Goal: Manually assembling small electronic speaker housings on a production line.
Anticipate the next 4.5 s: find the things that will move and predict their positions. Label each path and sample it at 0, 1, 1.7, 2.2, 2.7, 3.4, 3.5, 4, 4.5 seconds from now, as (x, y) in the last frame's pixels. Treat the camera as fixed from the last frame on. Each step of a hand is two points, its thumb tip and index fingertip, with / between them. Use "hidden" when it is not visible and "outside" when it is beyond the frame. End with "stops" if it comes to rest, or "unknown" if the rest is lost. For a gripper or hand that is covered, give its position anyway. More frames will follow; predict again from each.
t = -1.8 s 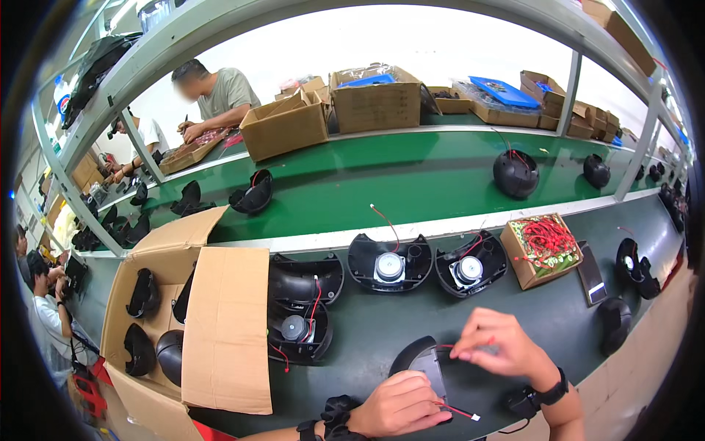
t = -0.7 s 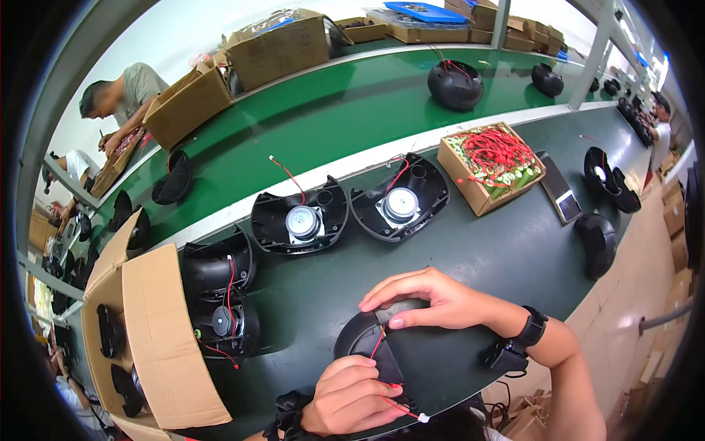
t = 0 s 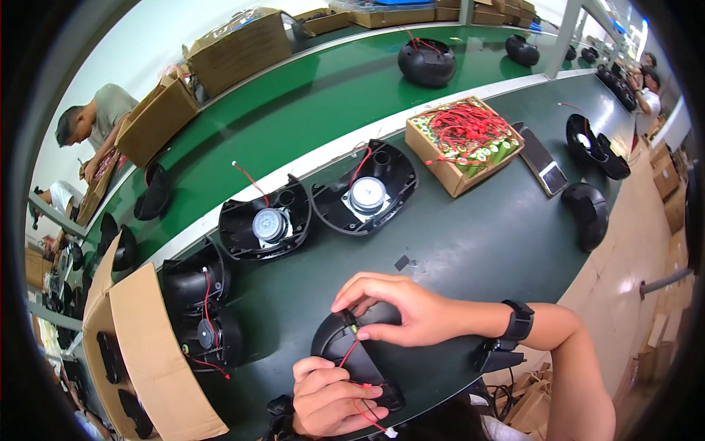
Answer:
black speaker housing half with wires: (352, 355) (359, 361) (362, 357) (360, 357) (333, 331) (322, 332) (327, 329) (318, 323) (317, 333)
black plastic cover shell: (586, 215) (567, 225) (415, 347) (414, 347) (378, 330) (361, 315) (369, 305) (335, 307) (337, 314)
left hand: (389, 409)/(374, 394) (383, 402)/(365, 404) (405, 403)/(385, 407) (390, 396)/(382, 406) (295, 314)/(302, 347) (297, 296)/(300, 325) (305, 284)/(307, 314) (282, 281)/(290, 314) (274, 289)/(285, 318)
right hand: (360, 334)/(338, 311) (585, 224)/(589, 210) (435, 347)/(404, 297) (437, 345)/(402, 298) (398, 329)/(366, 268) (369, 362)/(344, 268) (373, 352)/(363, 250) (354, 365)/(324, 258) (347, 376)/(314, 265)

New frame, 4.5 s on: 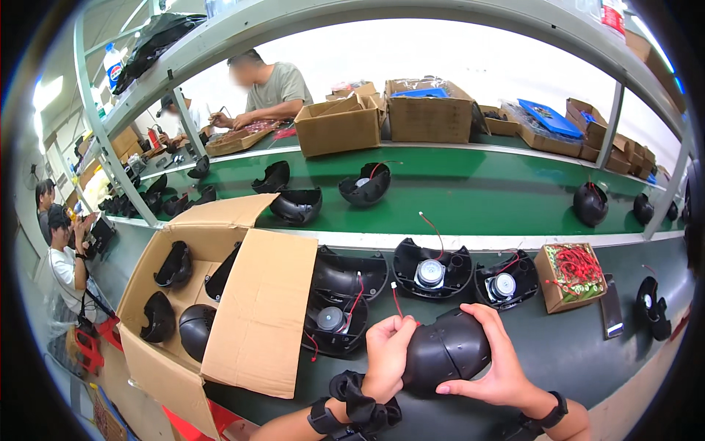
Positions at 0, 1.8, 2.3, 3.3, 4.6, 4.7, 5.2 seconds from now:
black speaker housing half with wires: (425, 357) (418, 360) (427, 366) (417, 361) (434, 433) (438, 429) (429, 381)
black plastic cover shell: (462, 345) (461, 347) (469, 353) (456, 346) (490, 404) (496, 399) (473, 375)
left hand: (411, 314)/(411, 337) (441, 349)/(404, 340) (453, 368)/(414, 352) (448, 359)/(409, 353) outside outside (450, 399)/(409, 370)
right hand: (438, 392)/(467, 307) (438, 381)/(453, 313) (453, 398)/(465, 323) (440, 382)/(459, 312) (503, 406)/(474, 368) (522, 368)/(469, 367) (496, 320)/(478, 344)

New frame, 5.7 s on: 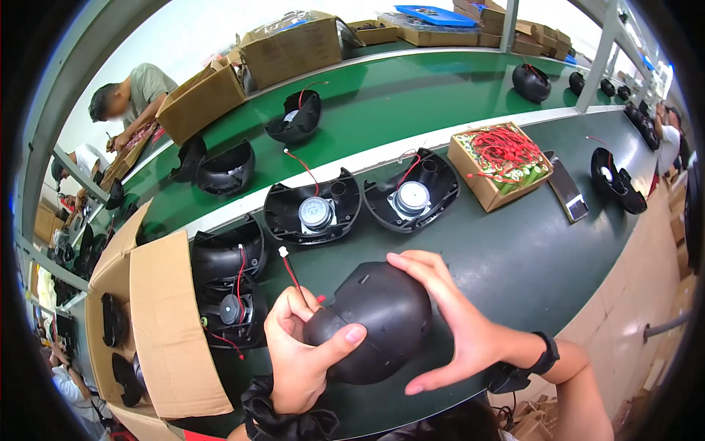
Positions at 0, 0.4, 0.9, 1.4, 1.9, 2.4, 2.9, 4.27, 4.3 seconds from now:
black speaker housing half with wires: (339, 336) (342, 335) (337, 335) (337, 333) (316, 321) (329, 311) (325, 310) (342, 331) (340, 330)
black plastic cover shell: (389, 312) (393, 308) (515, 259) (561, 232) (570, 219) stops
black plastic cover shell: (226, 169) (226, 169) (226, 169) (226, 169) (226, 169) (270, 157) (301, 142) (392, 321) (391, 320)
left hand: (369, 328)/(312, 322) (379, 334)/(316, 319) (393, 370)/(328, 360) (391, 383)/(349, 371) (368, 357)/(319, 361) (388, 350)/(344, 359) (379, 345)/(336, 358) (386, 380)/(344, 383) (384, 381)/(342, 384)
right hand: (406, 387)/(397, 257) (404, 367)/(402, 255) (506, 314)/(542, 261) (573, 276)/(590, 250) (556, 221)/(561, 137) (291, 137)/(307, 135) (386, 109)/(337, 62) (402, 305)/(380, 269) (403, 303)/(381, 269)

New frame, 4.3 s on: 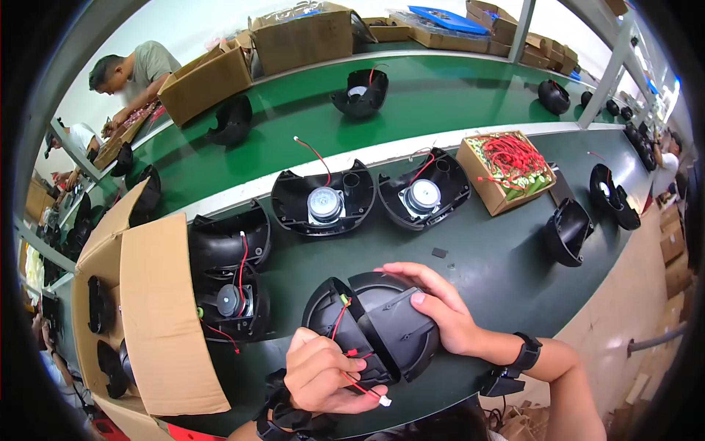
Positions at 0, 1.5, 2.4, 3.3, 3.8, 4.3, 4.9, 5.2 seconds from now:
black speaker housing half with wires: (342, 326) (346, 316) (391, 241) (329, 111) (359, 100) stops
black plastic cover shell: (395, 318) (396, 311) (415, 193) (329, 94) (360, 85) stops
black speaker housing half with wires: (360, 94) (360, 94) (360, 94) (360, 94) (408, 80) (456, 93) (363, 317) (359, 323)
left hand: (388, 380)/(347, 382) (374, 354)/(363, 374) (354, 357)/(334, 351) (349, 337)/(341, 334) (348, 335)/(340, 334) (348, 323)/(338, 324) (383, 386)/(365, 347) (380, 361)/(374, 340)
right hand: (410, 301)/(386, 266) (421, 275)/(412, 255) (459, 287)/(430, 158) (337, 111)/(359, 88) (423, 103)/(420, 99) (445, 91)/(447, 93) (404, 354)/(398, 342) (416, 341)/(400, 317)

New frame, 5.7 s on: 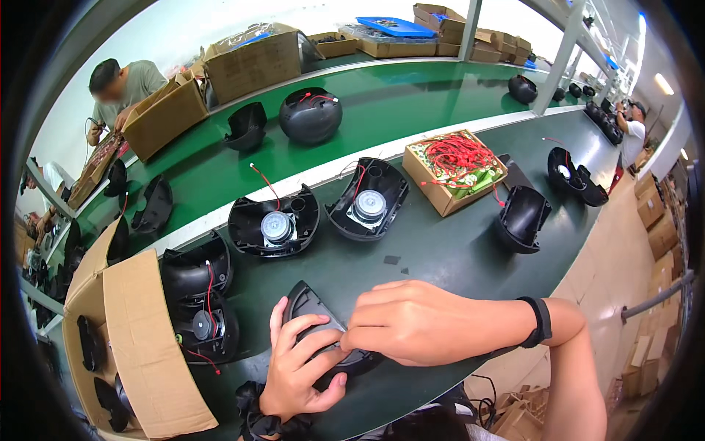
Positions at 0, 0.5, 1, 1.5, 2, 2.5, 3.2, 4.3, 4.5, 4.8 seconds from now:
black speaker housing half with wires: (325, 329) (329, 337) (312, 343) (314, 341) (311, 343) (310, 342) (320, 355) (319, 363) (323, 364) (322, 369)
green battery with red lead: hidden hidden hidden (461, 178) (378, 298) (367, 300) (330, 324) (351, 328) (359, 329) (362, 339)
green battery with red lead: hidden hidden hidden (467, 182) (393, 302) hidden hidden hidden hidden (389, 306)
left hand: (345, 378)/(346, 354) (347, 384)/(348, 364) (328, 377)/(320, 381) (331, 370)/(324, 374) (330, 372)/(323, 377) (333, 375)/(326, 376) (331, 384)/(318, 394) (338, 400)/(313, 405) (345, 403)/(317, 410) (342, 406)/(300, 410)
right hand: (375, 347)/(367, 338) (411, 265)/(391, 228) (474, 192)/(474, 184) (474, 162)/(471, 166) (408, 259)/(405, 266) (383, 299)/(384, 290) (339, 330)/(342, 304) (370, 344)/(359, 312) (364, 321)/(334, 280) (376, 348)/(328, 317)

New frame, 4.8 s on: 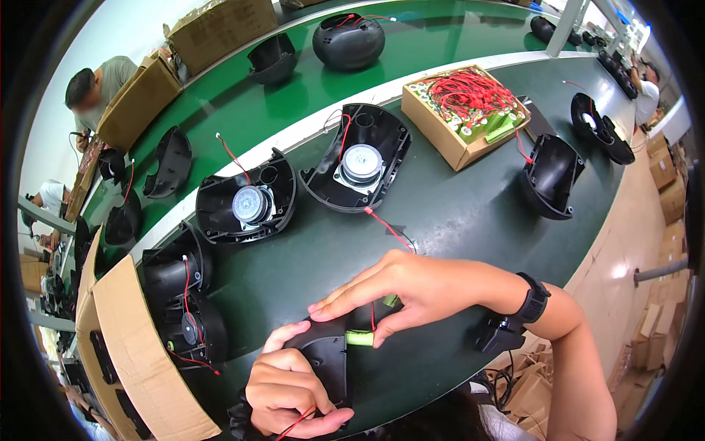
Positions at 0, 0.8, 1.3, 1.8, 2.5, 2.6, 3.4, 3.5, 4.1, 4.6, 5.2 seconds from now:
black speaker housing half with wires: (323, 361) (322, 357) (318, 361) (322, 358) (321, 364) (322, 363) (304, 350) (309, 347) (319, 355) (321, 362) (318, 362)
green battery with red lead: (359, 338) (346, 334) (335, 335) (337, 331) (345, 342) (346, 342) hidden hidden hidden hidden (337, 334)
left hand: (342, 409)/(295, 419) (336, 394)/(294, 412) (327, 398)/(302, 416) (333, 396)/(304, 415) (336, 399)/(298, 418) (337, 398)/(300, 418) (339, 379)/(332, 407) (345, 385)/(339, 407) (346, 383)/(332, 409) (343, 391)/(330, 417) (339, 385)/(323, 418)
right hand: (377, 345)/(314, 317) (368, 346)/(362, 322) (349, 338)/(357, 329) (346, 339)/(353, 328) (356, 344)/(313, 319) (354, 342)/(314, 317) (381, 376)/(353, 378) (369, 387)/(340, 390) (345, 337)/(308, 308) (345, 341)/(313, 312) (345, 344)/(307, 311)

